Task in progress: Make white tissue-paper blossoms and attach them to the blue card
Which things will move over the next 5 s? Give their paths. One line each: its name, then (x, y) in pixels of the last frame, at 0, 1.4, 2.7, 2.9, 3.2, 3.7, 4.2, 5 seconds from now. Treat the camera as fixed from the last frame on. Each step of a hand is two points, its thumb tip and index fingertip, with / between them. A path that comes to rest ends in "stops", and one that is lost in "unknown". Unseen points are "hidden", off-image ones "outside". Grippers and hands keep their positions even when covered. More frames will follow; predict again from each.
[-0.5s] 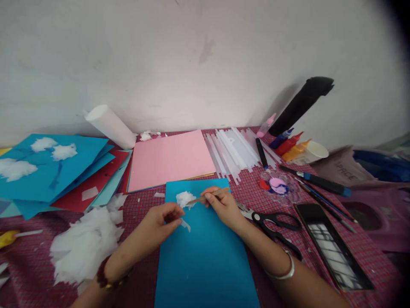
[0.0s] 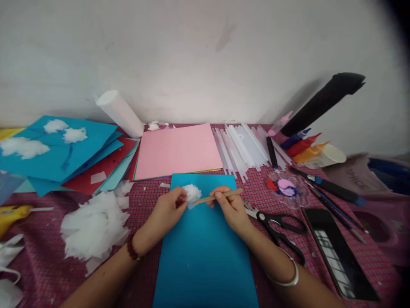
wooden stick: (219, 197) (221, 197) (215, 190) (215, 190) (216, 190) (215, 190) (221, 197) (215, 213)
small white tissue piece: hidden hidden (178, 198) (182, 208) (189, 206) (193, 205) stops
left hand: (186, 203)/(186, 201) (63, 206)/(78, 202) (173, 197)/(174, 200) (181, 207)/(180, 212) (186, 205)/(186, 210) (187, 206)/(191, 201) (188, 199)/(188, 196) (182, 194)/(189, 195)
right hand: (217, 192)/(211, 197) (217, 195)/(215, 197) (211, 187)/(207, 192) (212, 187)/(206, 195) (213, 186)/(208, 193) (213, 186)/(207, 191) (217, 192)/(212, 199) (209, 215)/(202, 214)

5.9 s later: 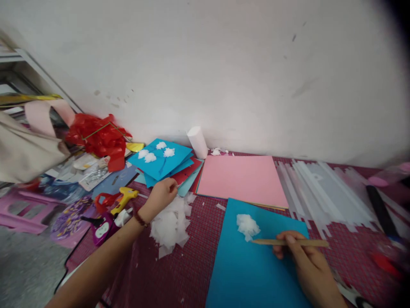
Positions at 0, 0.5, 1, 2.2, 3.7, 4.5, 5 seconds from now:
wooden stick: (290, 243) (284, 234) (278, 228) (294, 238) hidden (286, 235) (278, 235)
small white tissue piece: (178, 186) (239, 213) (249, 242) (242, 223) hidden hidden hidden
small white tissue piece: hidden hidden hidden hidden hidden (213, 230) (226, 230)
left hand: (174, 187)/(175, 191) (237, 215)/(230, 218) (249, 239)/(251, 246) (235, 213)/(237, 217) (151, 214)/(159, 204) (218, 229)/(217, 234) (231, 227)/(228, 231)
right hand: (282, 232)/(274, 237) (281, 226)/(274, 233) (274, 222)/(265, 227) (292, 229)/(281, 234) unknown

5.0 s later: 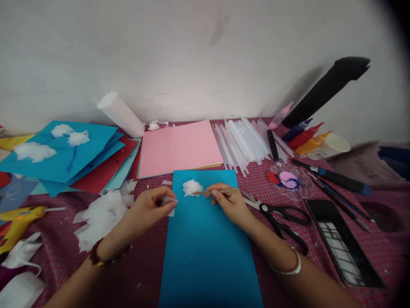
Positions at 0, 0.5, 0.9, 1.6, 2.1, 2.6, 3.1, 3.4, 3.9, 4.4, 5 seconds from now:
wooden stick: (215, 192) (215, 192) (216, 190) (216, 191) (229, 189) (218, 193) (221, 199) (221, 194) (214, 197) (216, 195) (216, 199)
small white tissue piece: (170, 207) (183, 214) (178, 211) (191, 208) (194, 200) (194, 197) hidden hidden hidden hidden hidden
small white tissue piece: hidden hidden hidden hidden hidden (177, 211) (177, 211) (177, 210) (177, 211) (178, 208) (192, 198)
left hand: (174, 202)/(172, 207) (184, 211)/(183, 212) (174, 212)/(169, 215) (191, 204)/(193, 202) (190, 197)/(191, 194) (189, 189)/(188, 188) (182, 189)/(183, 187) (169, 209)/(175, 205) (171, 206)/(175, 206) (178, 205)/(177, 207) (188, 197)/(189, 195)
right hand: (212, 191)/(206, 197) (212, 189)/(208, 198) (212, 189)/(208, 197) (213, 188)/(208, 196) (225, 184)/(220, 189) (214, 191)/(209, 196) (216, 196)/(210, 199) (219, 187)/(214, 194) (210, 196)/(204, 199) (211, 194)/(205, 195) (215, 195)/(208, 197)

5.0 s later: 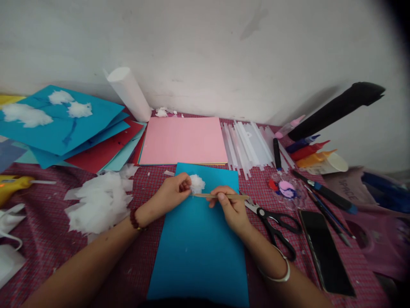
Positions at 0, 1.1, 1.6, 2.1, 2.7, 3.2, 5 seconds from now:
wooden stick: (221, 197) (211, 208) (223, 195) (230, 191) (220, 188) (228, 192) (221, 196)
small white tissue piece: hidden hidden hidden (196, 192) (189, 207) (196, 193) hidden
left hand: (189, 191)/(190, 189) (185, 182)/(188, 181) (174, 174)/(175, 176) (190, 190)/(197, 188) (192, 202)/(191, 203) (191, 193)/(194, 189) (134, 217)/(134, 222)
right hand: (220, 193)/(213, 194) (208, 206)/(199, 206) (222, 188)/(216, 196) (228, 183)/(222, 191) (219, 184)/(212, 188) (226, 185)/(221, 192) (216, 193)/(212, 199)

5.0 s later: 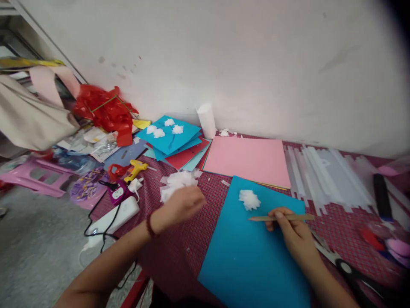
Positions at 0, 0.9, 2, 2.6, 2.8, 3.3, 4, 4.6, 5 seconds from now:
wooden stick: (281, 218) (282, 232) (278, 213) (287, 219) (279, 225) (272, 224) (253, 222) (252, 223) (282, 235)
small white tissue piece: hidden hidden (235, 199) (248, 203) (248, 205) (244, 205) hidden hidden hidden
left hand: (203, 204)/(201, 208) (184, 196)/(190, 196) (237, 201)/(238, 200) (242, 203)/(247, 196) (241, 203)/(246, 197) (240, 196)/(243, 194) (237, 195)/(242, 194) (241, 203)/(244, 207) (233, 196)/(243, 192)
right hand: (276, 213)/(269, 218) (285, 232)/(278, 228) (274, 210)/(267, 207) (284, 217)/(276, 213) (276, 222)/(267, 219) (264, 223)/(255, 219) (249, 230)/(242, 223) (250, 233)/(242, 224) (276, 233)/(265, 226)

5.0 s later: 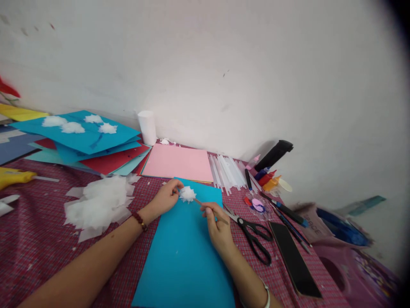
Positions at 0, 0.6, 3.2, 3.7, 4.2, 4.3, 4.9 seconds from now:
wooden stick: (211, 212) (219, 203) (211, 256) (211, 256) (207, 251) (210, 217) hidden
blue card with one white blossom: (190, 242) (190, 242) (190, 242) (190, 242) (189, 219) (189, 191) hidden
black-handled scissors: (250, 231) (250, 231) (250, 231) (238, 232) (241, 232) (253, 225) hidden
left hand: (173, 195)/(183, 189) (194, 198)/(198, 188) (143, 220)/(143, 205) (169, 190)/(165, 194) (190, 180)/(185, 184) (186, 163)/(181, 169) unknown
right hand: (207, 210)/(200, 208) (219, 198)/(212, 199) (259, 240)/(249, 226) (247, 246)/(240, 229) (247, 243)/(242, 225) (253, 236)/(250, 219) unknown

